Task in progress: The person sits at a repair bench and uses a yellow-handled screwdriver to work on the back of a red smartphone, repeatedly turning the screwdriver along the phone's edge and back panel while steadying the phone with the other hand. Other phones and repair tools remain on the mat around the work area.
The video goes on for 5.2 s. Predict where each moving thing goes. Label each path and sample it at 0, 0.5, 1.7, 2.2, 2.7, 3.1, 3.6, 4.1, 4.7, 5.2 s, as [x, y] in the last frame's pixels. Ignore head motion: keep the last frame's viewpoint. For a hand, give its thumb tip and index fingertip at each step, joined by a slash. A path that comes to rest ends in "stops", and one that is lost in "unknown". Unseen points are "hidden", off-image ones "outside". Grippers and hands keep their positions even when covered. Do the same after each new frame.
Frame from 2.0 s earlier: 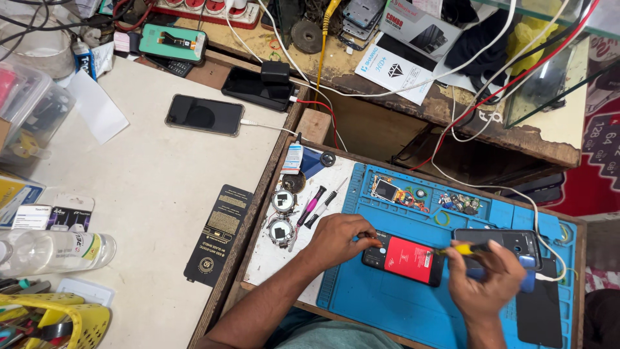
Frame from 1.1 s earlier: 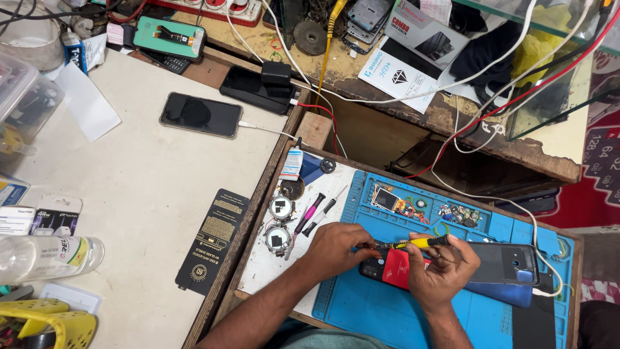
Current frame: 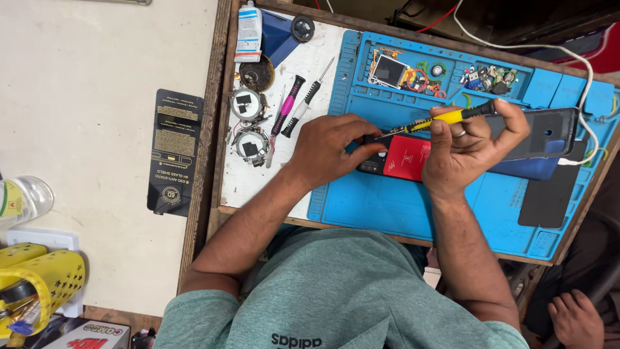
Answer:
yellow-handled screwdriver: [445, 118] [444, 117] [431, 110] stops
left hand: [382, 152]/[376, 133] [377, 144]/[373, 133] [374, 129]/[372, 123] [373, 129]/[371, 120] stops
right hand: [438, 122]/[491, 111] [436, 123]/[488, 113] [424, 115]/[472, 99] [421, 115]/[469, 99] [421, 117]/[469, 101] [421, 117]/[468, 104] stops

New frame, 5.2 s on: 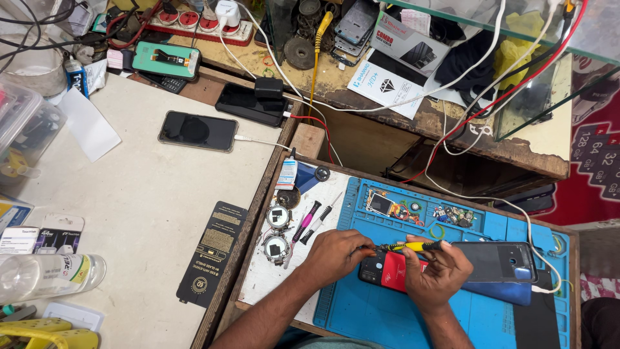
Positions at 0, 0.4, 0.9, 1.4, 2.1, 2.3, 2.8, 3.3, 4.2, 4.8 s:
yellow-handled screwdriver: [414, 246] [414, 245] [415, 247] [413, 249] [398, 252] [396, 250] [420, 256] [428, 259] [425, 242] [423, 246]
left hand: [372, 255]/[369, 247] [372, 256]/[369, 248] [372, 255]/[370, 248] [370, 254]/[368, 250] [342, 250]/[342, 244] [346, 250]/[345, 244] [371, 260]/[369, 250] [373, 265]/[370, 256] [371, 254]/[367, 246] [368, 254]/[367, 248]
right hand: [408, 250]/[440, 244] [408, 250]/[440, 244] [408, 250]/[443, 244] [406, 252]/[441, 247] [381, 256]/[418, 245] [379, 257]/[414, 246] [412, 261]/[457, 259] [420, 262]/[468, 260] [420, 241]/[458, 239] [419, 245]/[456, 245]

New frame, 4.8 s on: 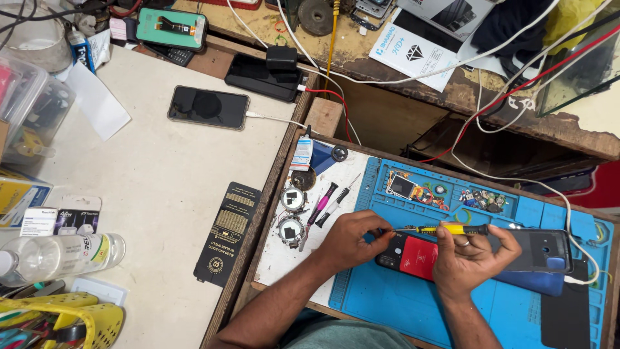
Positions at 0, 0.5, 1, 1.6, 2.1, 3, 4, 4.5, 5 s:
yellow-handled screwdriver: [449, 230] [449, 231] [448, 228] [446, 231] [446, 235] [440, 237] stops
right hand: [444, 228]/[486, 230] [444, 230]/[487, 231] [441, 229]/[484, 227] [440, 231]/[480, 230] [439, 237]/[482, 236] [430, 239]/[474, 241] [430, 240]/[468, 242] [429, 238]/[470, 239] [426, 240]/[468, 244]

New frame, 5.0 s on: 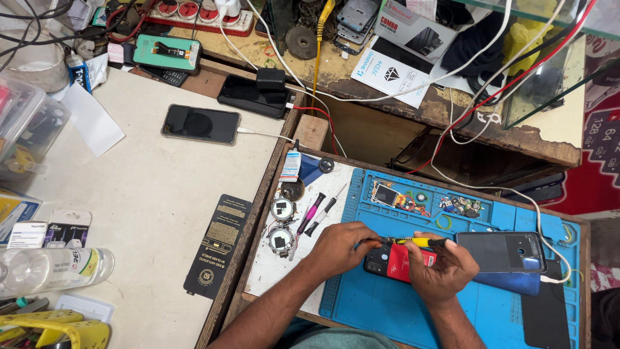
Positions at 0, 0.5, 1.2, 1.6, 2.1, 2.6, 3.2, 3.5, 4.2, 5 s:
yellow-handled screwdriver: [418, 242] [415, 237] [420, 231] [421, 232] [454, 224] [518, 270] [489, 278] [487, 277] [467, 263] [461, 259]
left hand: [376, 245]/[377, 241] [376, 244]/[376, 240] [378, 244]/[377, 238] [378, 247]/[376, 239] [379, 251]/[376, 243] [376, 250]/[373, 243] [374, 246]/[373, 241] [375, 246]/[374, 241] [363, 230]/[365, 224] [372, 237]/[366, 231]
right hand: [410, 244]/[448, 245] [401, 243]/[440, 236] [398, 241]/[445, 224] [399, 241]/[449, 223] [430, 231]/[487, 220] [485, 266]/[575, 281] [461, 274]/[527, 284] [461, 272]/[526, 281] [461, 272]/[494, 265] [454, 262]/[489, 256]

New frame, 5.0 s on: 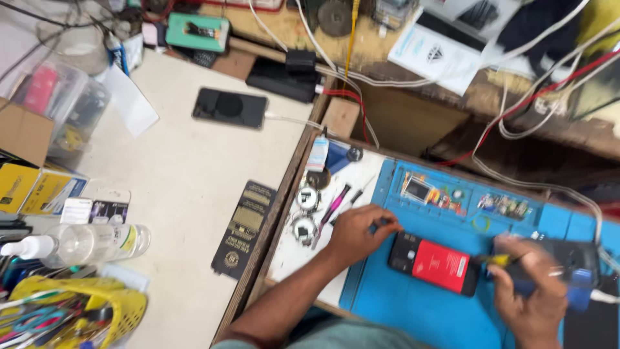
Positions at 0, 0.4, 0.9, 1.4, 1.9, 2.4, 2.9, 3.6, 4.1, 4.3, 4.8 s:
yellow-handled screwdriver: [499, 260] [518, 254] [502, 254] [508, 249] [456, 225] [455, 226] [451, 230] [463, 232] [462, 237] [459, 238] [457, 241]
left hand: [400, 229]/[394, 222] [402, 231]/[399, 223] [401, 230]/[397, 224] [402, 231]/[398, 224] [403, 232]/[401, 226] [408, 237]/[399, 230] [407, 238]/[395, 234] [404, 240]/[400, 234] stops
right hand: [490, 262]/[533, 260] [506, 254]/[553, 251] [496, 257]/[535, 249] [494, 250]/[543, 242] [442, 231]/[484, 220] [444, 230]/[485, 218] [439, 232]/[478, 220] [453, 235]/[497, 228] [450, 240]/[498, 235] [448, 240]/[494, 238] [444, 243]/[490, 243]

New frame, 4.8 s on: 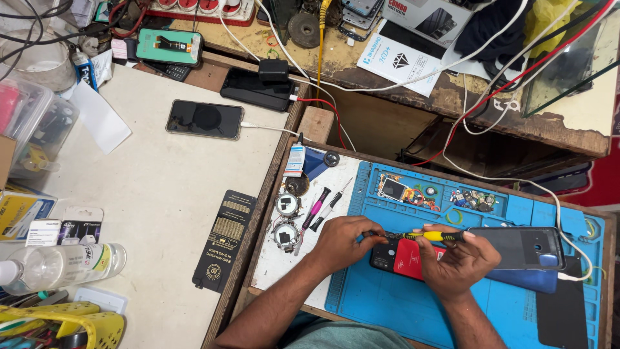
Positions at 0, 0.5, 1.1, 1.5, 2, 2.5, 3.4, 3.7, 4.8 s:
yellow-handled screwdriver: [431, 237] [420, 248] [426, 243] [440, 236] [502, 238] [531, 302] [488, 303] [478, 294] [486, 290]
left hand: [384, 242]/[380, 234] [372, 250]/[374, 242] [375, 244]/[378, 237] [375, 240]/[381, 238] [375, 241]/[374, 236] [373, 234]/[377, 227] [372, 240]/[373, 231] [372, 240]/[374, 231] [367, 231]/[366, 216]
right hand: [420, 239]/[461, 236] [405, 257]/[453, 253] [414, 247]/[461, 245] [430, 239]/[475, 235] [485, 241]/[550, 246] [517, 297]/[584, 323] [468, 300]/[524, 317] [457, 297]/[510, 301] [460, 288]/[522, 292]

